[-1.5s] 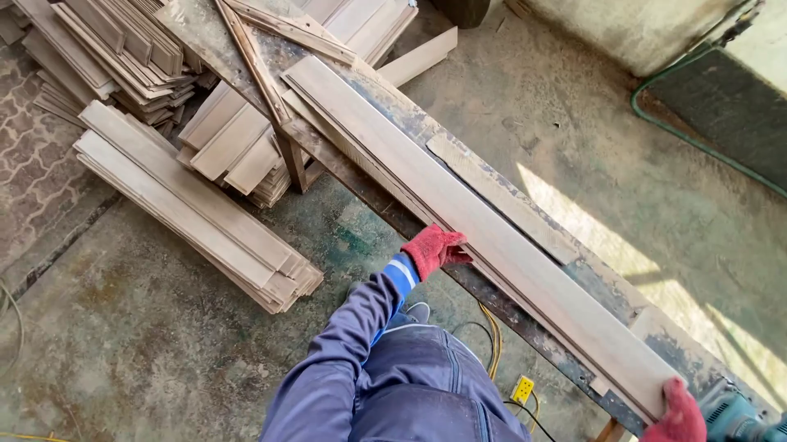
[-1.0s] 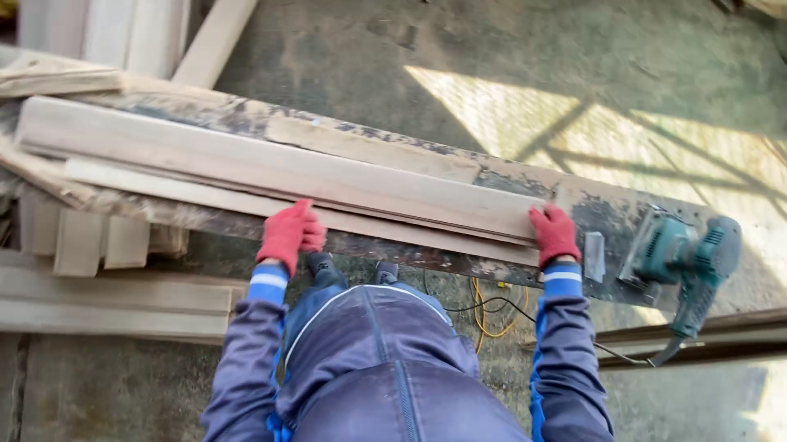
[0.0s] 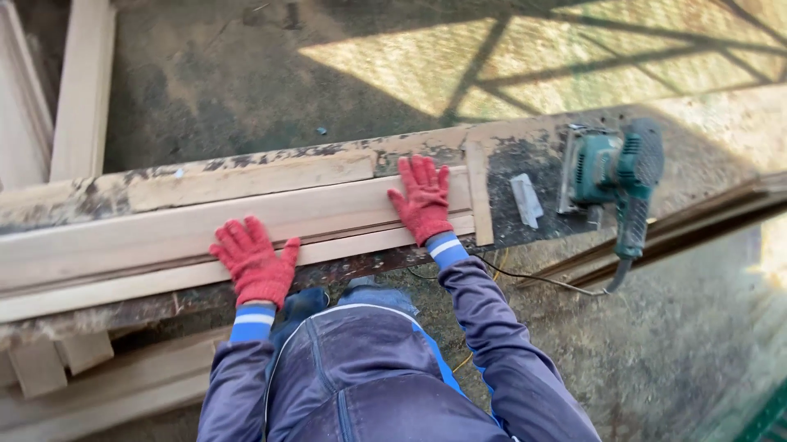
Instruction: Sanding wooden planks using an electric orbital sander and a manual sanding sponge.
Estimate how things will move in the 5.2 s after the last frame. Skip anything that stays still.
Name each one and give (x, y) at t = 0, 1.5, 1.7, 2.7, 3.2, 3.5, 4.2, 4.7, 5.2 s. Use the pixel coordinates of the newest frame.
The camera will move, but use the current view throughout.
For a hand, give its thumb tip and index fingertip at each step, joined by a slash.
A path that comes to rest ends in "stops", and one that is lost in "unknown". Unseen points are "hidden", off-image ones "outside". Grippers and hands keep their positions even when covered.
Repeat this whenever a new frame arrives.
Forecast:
teal electric orbital sander: (612, 172) hidden hidden (86, 250) (36, 261) outside outside outside outside
left hand: (299, 240)/(252, 217) (293, 266)/(280, 249) (309, 280)/(313, 259) (106, 254)/(147, 238) (60, 267)/(116, 239) outside/(51, 242) outside outside outside/(44, 246)

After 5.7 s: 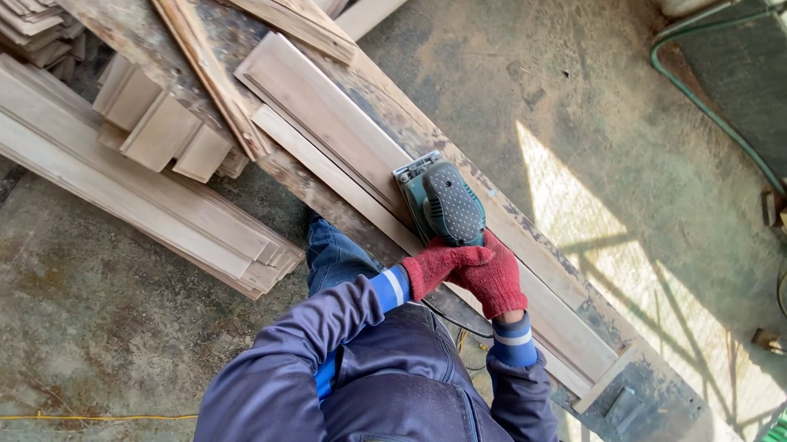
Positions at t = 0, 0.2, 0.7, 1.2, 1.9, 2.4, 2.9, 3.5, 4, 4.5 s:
teal electric orbital sander: (445, 203) (486, 237) (550, 309) (510, 248) (381, 134) (282, 48) (260, 55) (255, 32) (299, 63) (422, 173)
left hand: (491, 253)/(480, 238) (532, 291)/(513, 272) (580, 373)/(564, 359) (548, 308)/(530, 292) (438, 175)/(437, 173) (336, 83)/(352, 92) (321, 81)/(335, 83) (312, 60)/(332, 74) (354, 96)/(367, 102) (478, 213)/(468, 199)
right hand: (462, 249)/(465, 248) (498, 289)/(503, 283) (541, 361)/(551, 351) (518, 300)/(524, 300) (399, 175)/(413, 178) (305, 92)/(324, 98) (287, 79)/(300, 82) (285, 63)/(295, 67) (323, 101)/(334, 106) (447, 215)/(453, 214)

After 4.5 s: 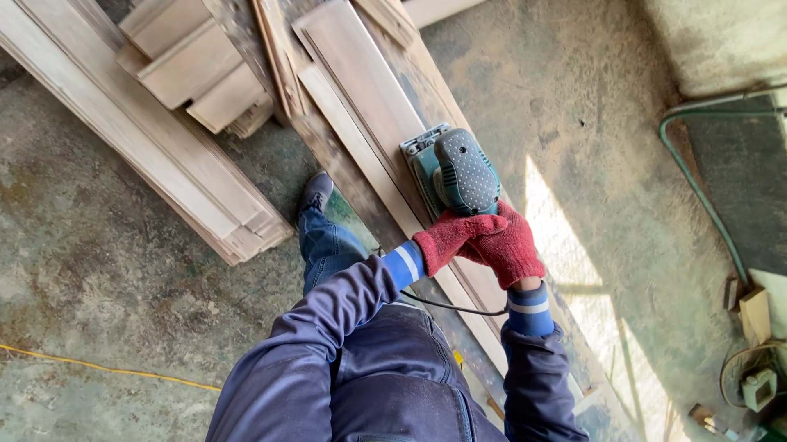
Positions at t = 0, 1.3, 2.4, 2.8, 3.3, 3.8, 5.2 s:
teal electric orbital sander: (456, 172) (466, 225) outside (354, 9) (448, 157) (523, 293) (454, 194)
left hand: (505, 224)/(491, 210) (511, 277)/(495, 259) (353, 13)/(376, 29) (397, 56)/(412, 69) (488, 207)/(486, 202) (556, 345)/(546, 332) (494, 252)/(490, 243)
right hand: (474, 219)/(477, 220) (487, 272)/(490, 273) (325, 14)/(342, 22) (369, 59)/(382, 67) (457, 204)/(466, 204) (534, 343)/(537, 342) (464, 245)/(471, 244)

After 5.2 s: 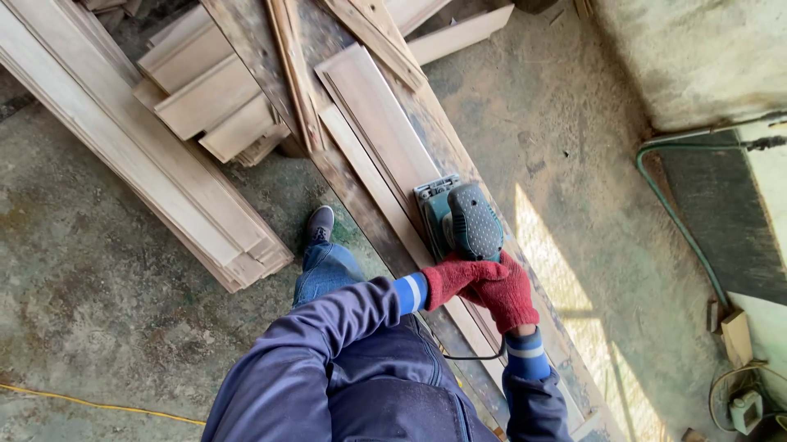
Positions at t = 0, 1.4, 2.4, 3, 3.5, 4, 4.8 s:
teal electric orbital sander: (464, 221) (425, 107) (384, 55) (471, 203) (551, 328) (560, 342) (448, 181)
left hand: (501, 274)/(496, 266) (467, 145)/(460, 156) (427, 97)/(426, 108) (507, 251)/(498, 248) (582, 387)/(560, 367) (626, 423)/(571, 387) (486, 231)/(480, 228)
right hand: (477, 267)/(482, 267) (433, 136)/(439, 146) (400, 93)/(405, 105) (487, 244)/(489, 248) (561, 373)/(556, 373) (557, 385)/(556, 384) (465, 219)/(470, 226)

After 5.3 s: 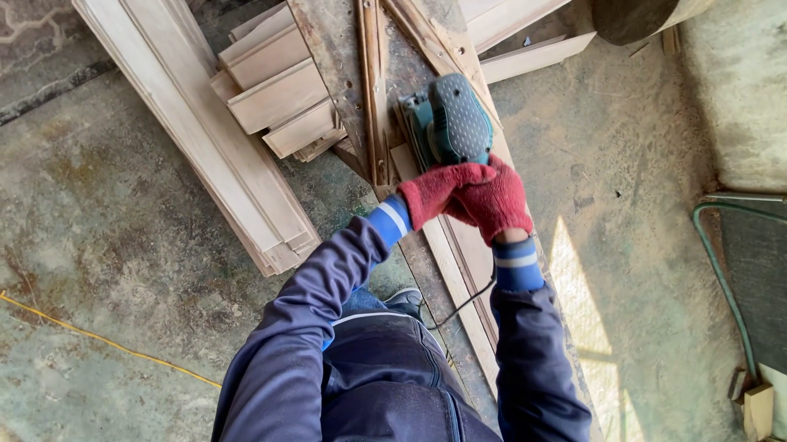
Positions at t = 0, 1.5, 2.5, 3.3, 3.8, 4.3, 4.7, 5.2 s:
teal electric orbital sander: (450, 122) (561, 392) (531, 284) (464, 83) (477, 113) (514, 226) (548, 335) (575, 412)
left hand: (486, 174)/(491, 175) outside/(569, 423) (558, 347)/(545, 333) (497, 139)/(498, 143) (506, 171)/(505, 171) (534, 285)/(529, 277) (562, 393)/(552, 373) outside
right hand: (465, 166)/(466, 172) outside/(567, 440) (543, 337)/(543, 337) (478, 126)/(476, 138) (485, 152)/(484, 163) (522, 274)/(519, 277) (554, 388)/(549, 385) outside

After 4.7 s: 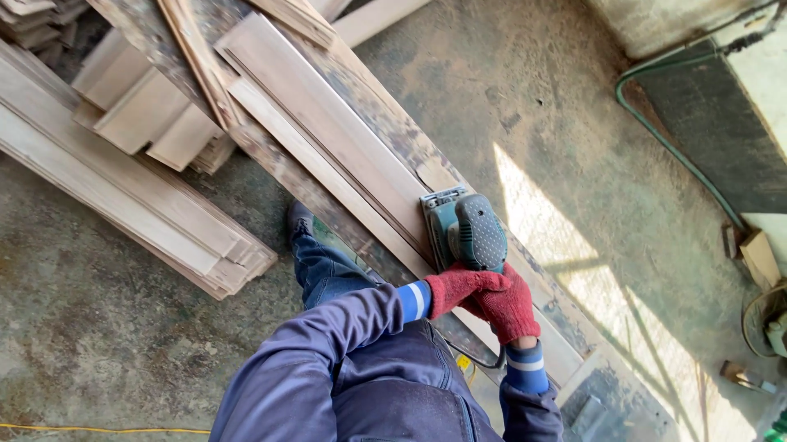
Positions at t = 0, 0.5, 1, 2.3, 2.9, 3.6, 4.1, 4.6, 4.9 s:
teal electric orbital sander: (469, 231) (524, 297) (454, 234) (609, 381) (525, 299) (495, 288) (599, 365) (630, 388) (596, 367)
left hand: (505, 283)/(498, 273) (580, 366)/(545, 339) (476, 287)/(481, 285) outside/(621, 421) (556, 337)/(549, 334) (517, 323)/(521, 322) (652, 433)/(620, 413) outside/(640, 433) (644, 437)/(604, 410)
right hand: (480, 273)/(482, 277) (531, 342)/(531, 340) (483, 285)/(482, 275) (611, 424)/(613, 425) (558, 350)/(552, 343) (522, 348)/(526, 332) (611, 409)/(604, 405) (628, 428)/(627, 430) (613, 415)/(606, 411)

